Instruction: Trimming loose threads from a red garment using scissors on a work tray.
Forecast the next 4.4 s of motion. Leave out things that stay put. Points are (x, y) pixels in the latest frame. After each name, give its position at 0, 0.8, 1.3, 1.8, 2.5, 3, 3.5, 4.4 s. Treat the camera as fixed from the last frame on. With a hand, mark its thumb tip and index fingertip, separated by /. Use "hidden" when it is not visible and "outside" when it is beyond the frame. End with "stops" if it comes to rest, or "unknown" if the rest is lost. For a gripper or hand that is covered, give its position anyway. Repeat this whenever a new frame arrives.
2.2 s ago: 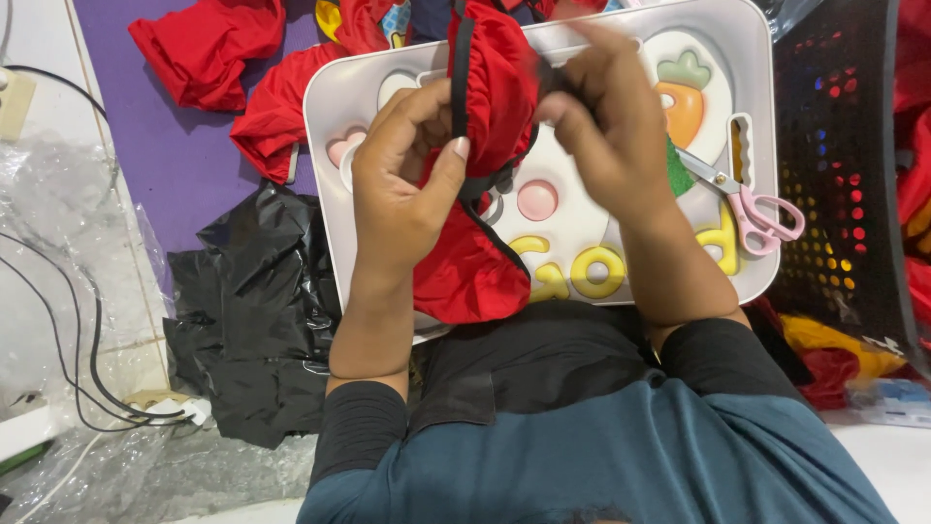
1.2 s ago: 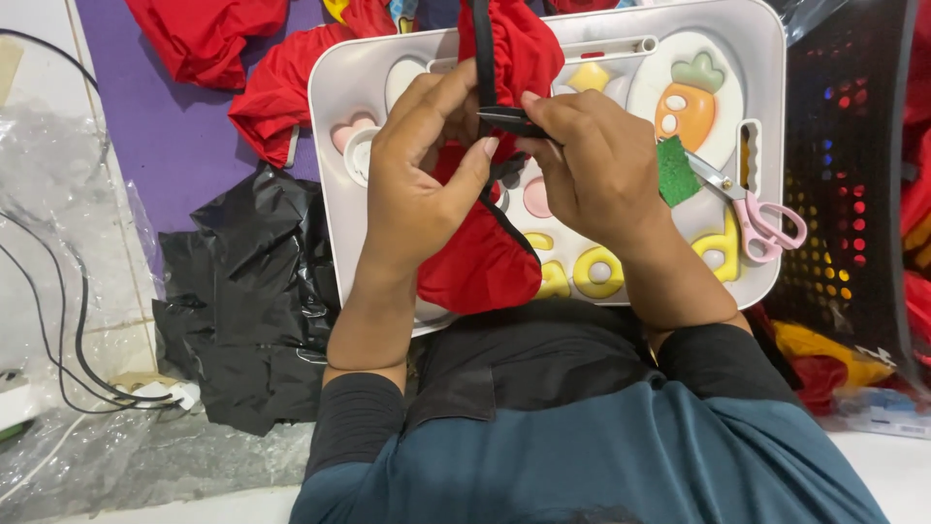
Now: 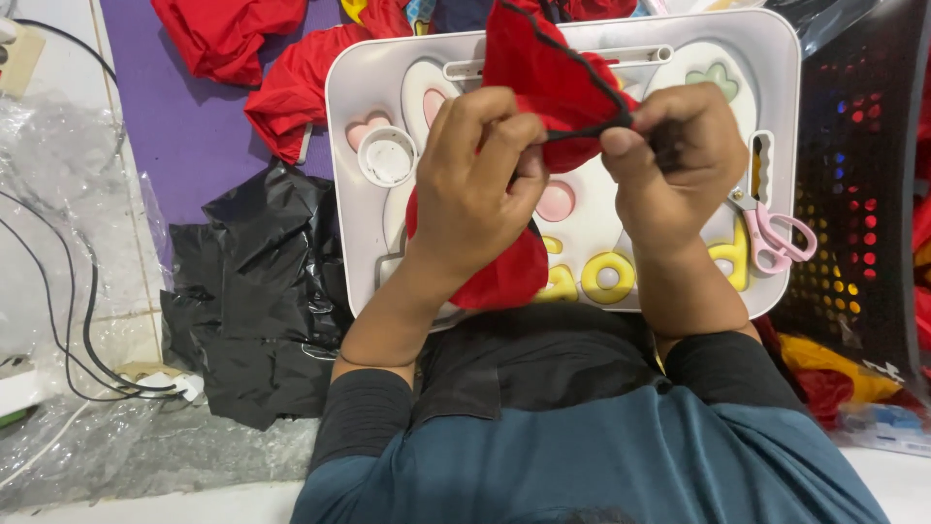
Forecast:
red garment with black trim: (535, 138) (590, 173) (583, 96) (589, 103) (626, 84) (639, 110) (616, 104) (557, 165)
black thread snips: (662, 141) (786, 138) (858, 138) (913, 122) outside outside (823, 157) (708, 48)
left hand: (508, 133)/(535, 134) (591, 217)/(565, 158) (547, 126)/(522, 107) (451, 130)/(458, 101) (417, 114)/(426, 69) (416, 101)/(437, 148) (601, 203)/(597, 111) (512, 138)/(521, 137)
right hand: (616, 127)/(638, 131) (723, 125)/(728, 129) (796, 113)/(793, 125) (849, 96)/(847, 98) (923, 103)/(923, 81) outside/(895, 156) (763, 127)/(747, 134) (652, 46)/(651, 49)

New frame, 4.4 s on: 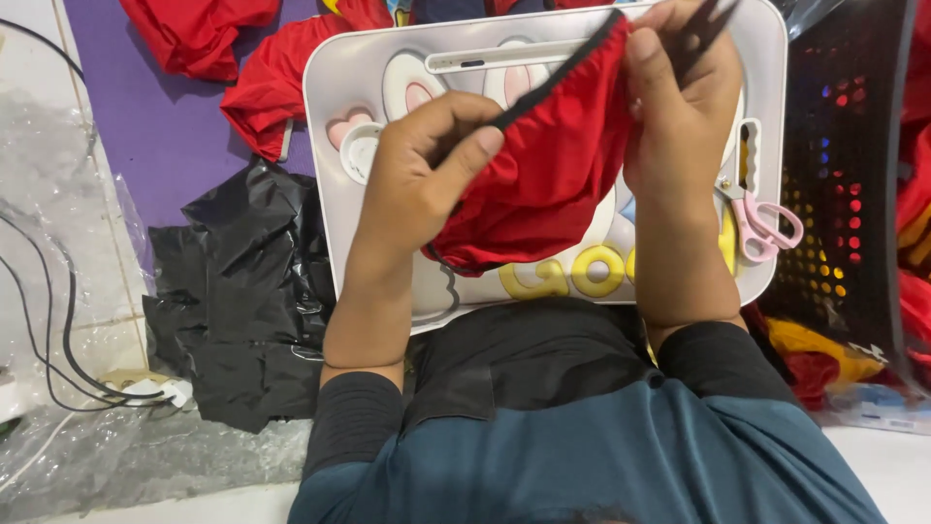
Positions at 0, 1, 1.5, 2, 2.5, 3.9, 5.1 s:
red garment with black trim: (545, 160) (509, 169) stops
black thread snips: (698, 35) (528, 107) (523, 102) (515, 101) (520, 98) (521, 98) (534, 108)
left hand: (497, 133)/(507, 132) (482, 119)/(487, 120) (499, 118)/(500, 111) (491, 114)/(488, 112) (491, 110)/(495, 101) (487, 111)/(489, 88) (491, 119)/(494, 99)
right hand: (640, 33)/(640, 36) (533, 126)/(544, 90) (535, 115)/(539, 78) (532, 120)/(535, 81) (539, 117)/(541, 73) (541, 114)/(547, 80) (548, 122)/(551, 90)

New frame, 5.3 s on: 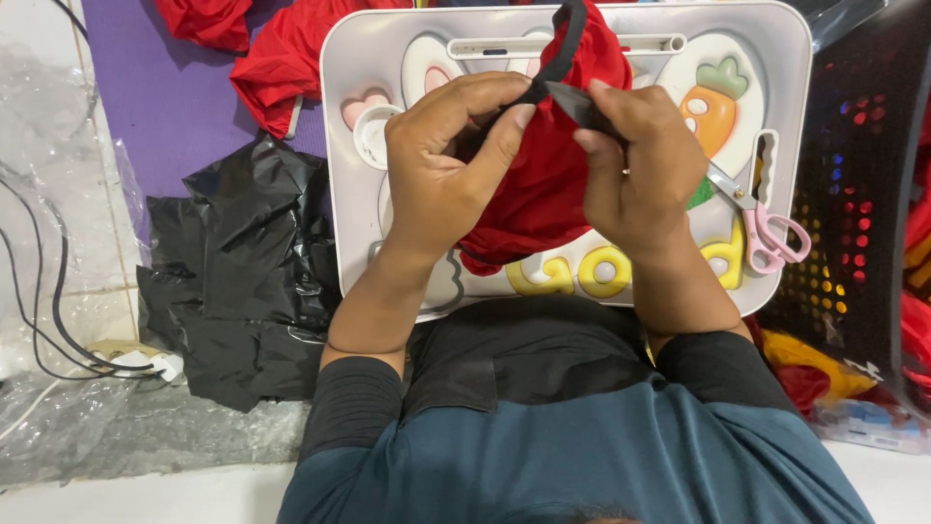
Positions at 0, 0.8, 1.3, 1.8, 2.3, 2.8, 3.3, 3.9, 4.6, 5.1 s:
red garment with black trim: (544, 163) (546, 164) (542, 170) (559, 165) (580, 149) (569, 139) (577, 172) (576, 176) (563, 183) (571, 175)
black thread snips: (582, 109) (592, 108) (577, 113) (672, 147) (782, 116) (684, 107) (683, 133) (701, 33) (677, 106) (759, 50)
left hand: (522, 109)/(527, 91) (525, 108)/(531, 91) (529, 116)/(541, 101) (550, 121)/(561, 99) (519, 103)/(534, 53) (524, 116)/(503, 103) (579, 129)/(560, 108) (545, 172)/(553, 165) (542, 141)/(534, 135) (509, 166)/(505, 157)
right hand: (589, 123)/(600, 93) (589, 125)/(613, 82) (585, 131)/(594, 98) (622, 168)/(639, 104) (720, 113)/(716, 106) (661, 88)/(671, 77) (617, 137)/(636, 120) (634, 72)/(656, 57) (631, 119)/(639, 116) (705, 62)/(685, 72)

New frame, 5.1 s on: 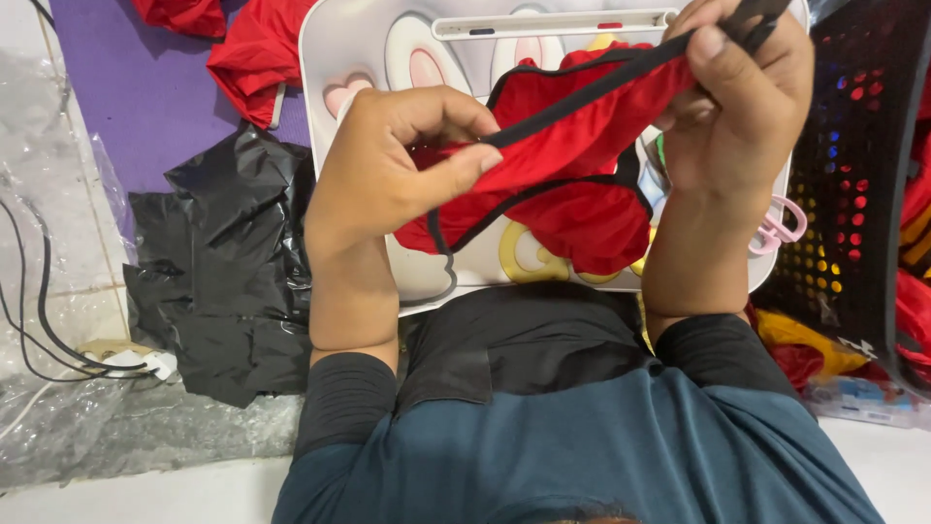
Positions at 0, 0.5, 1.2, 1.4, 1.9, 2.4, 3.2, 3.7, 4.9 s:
red garment with black trim: (560, 160) (546, 152) (561, 160) (569, 145) (592, 144) (580, 156) (590, 152) (591, 145) (544, 159)
black thread snips: (756, 20) (776, 16) (623, 148) (634, 163) (736, 135) (671, 173) (767, 83) (818, 42) (687, 61)
left hand: (495, 152)/(491, 143) (454, 111)/(471, 115) (525, 125)/(548, 122) (511, 113)/(531, 112) (460, 111)/(473, 136) (485, 107)/(499, 125) (504, 138)/(490, 141) (471, 103)/(467, 123) (484, 73)/(501, 99)
right hand: (700, 35)/(679, 47) (729, 14)/(710, 28) (553, 128)/(579, 91) (613, 76)/(624, 104) (721, 47)/(744, 69) (639, 118)/(627, 119) (688, 65)/(687, 83) (731, 27)/(728, 52) (614, 40)/(643, 36)

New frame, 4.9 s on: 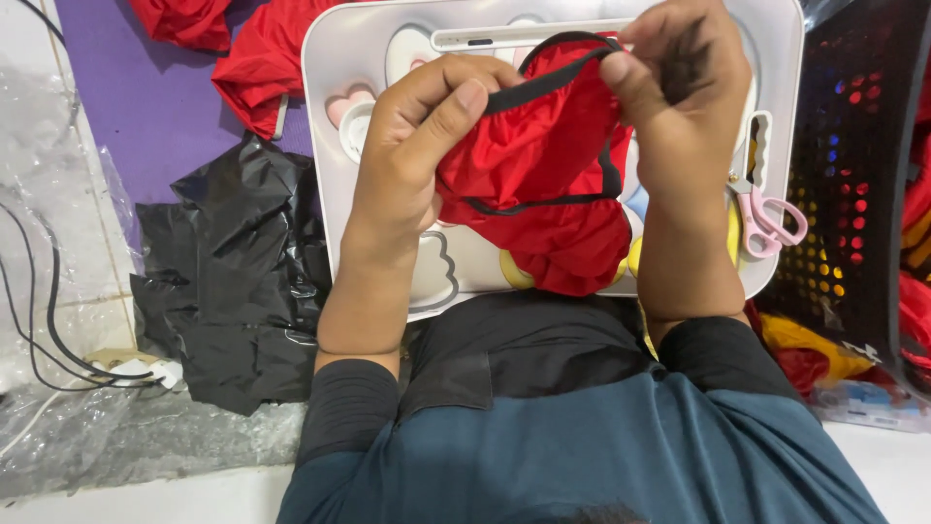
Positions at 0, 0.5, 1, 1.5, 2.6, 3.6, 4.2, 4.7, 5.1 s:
red garment with black trim: (541, 167) (536, 169) (543, 172) (560, 175) (516, 180) (504, 183) (535, 146) (551, 109) (540, 141)
black thread snips: (681, 70) (593, 92) (576, 92) (614, 147) (679, 83) (560, 103) (634, 156) (744, 140) (779, 76)
left hand: (480, 86)/(498, 110) (467, 91)/(484, 119) (502, 110)/(521, 108) (537, 146)/(532, 128) (492, 123)/(526, 141) (477, 128)/(523, 90) (462, 95)/(478, 113) (422, 65)/(436, 67) (480, 110)/(472, 151)
right hand: (608, 50)/(637, 46) (573, 111)/(589, 64) (569, 95)/(586, 78) (582, 103)/(583, 110) (639, 76)/(647, 89) (566, 112)/(576, 89) (606, 95)/(627, 105) (690, 87)/(726, 81) (691, 59)/(723, 61)

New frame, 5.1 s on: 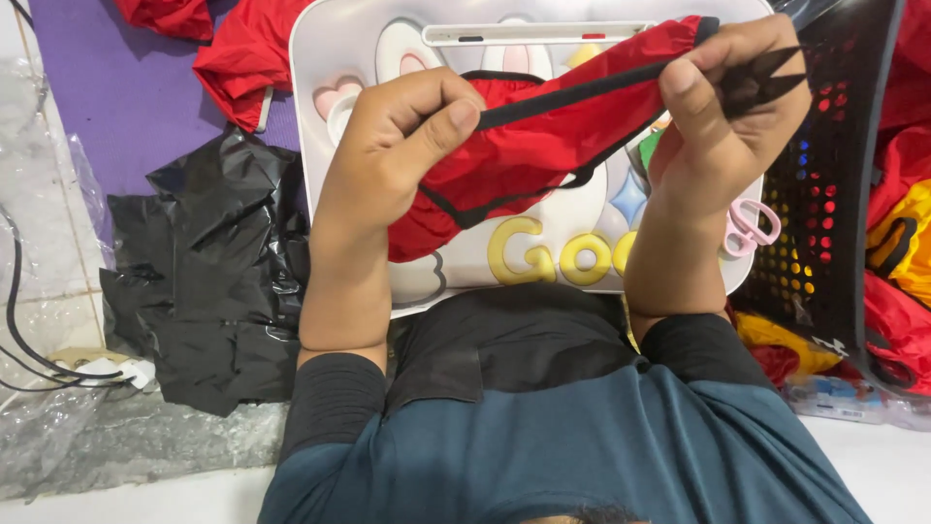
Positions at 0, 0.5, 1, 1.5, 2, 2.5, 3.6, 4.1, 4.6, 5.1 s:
red garment with black trim: (531, 138) (508, 147) (488, 178) (509, 155) (501, 161) (526, 153) (535, 124) (532, 144) (500, 165) (521, 156)
black thread snips: (756, 82) (628, 66) (574, 92) (619, 82) (552, 100) (608, 133) (780, 44) (780, 33) (609, 138) (683, 93)
left hand: (474, 105)/(465, 146) (479, 93)/(503, 84) (506, 121)/(523, 82) (496, 114)/(522, 78) (492, 117)/(518, 78) (516, 119)/(524, 108) (454, 94)/(443, 125) (467, 141)/(482, 105) (504, 131)/(533, 109) (497, 122)/(517, 86)
right hand: (675, 63)/(704, 66) (614, 85)/(647, 46) (566, 105)/(584, 71) (596, 98)/(641, 69) (553, 103)/(562, 89) (559, 98)/(582, 108) (732, 27)/(741, 53) (726, 17)/(739, 55) (549, 129)/(562, 60) (613, 83)/(617, 83)

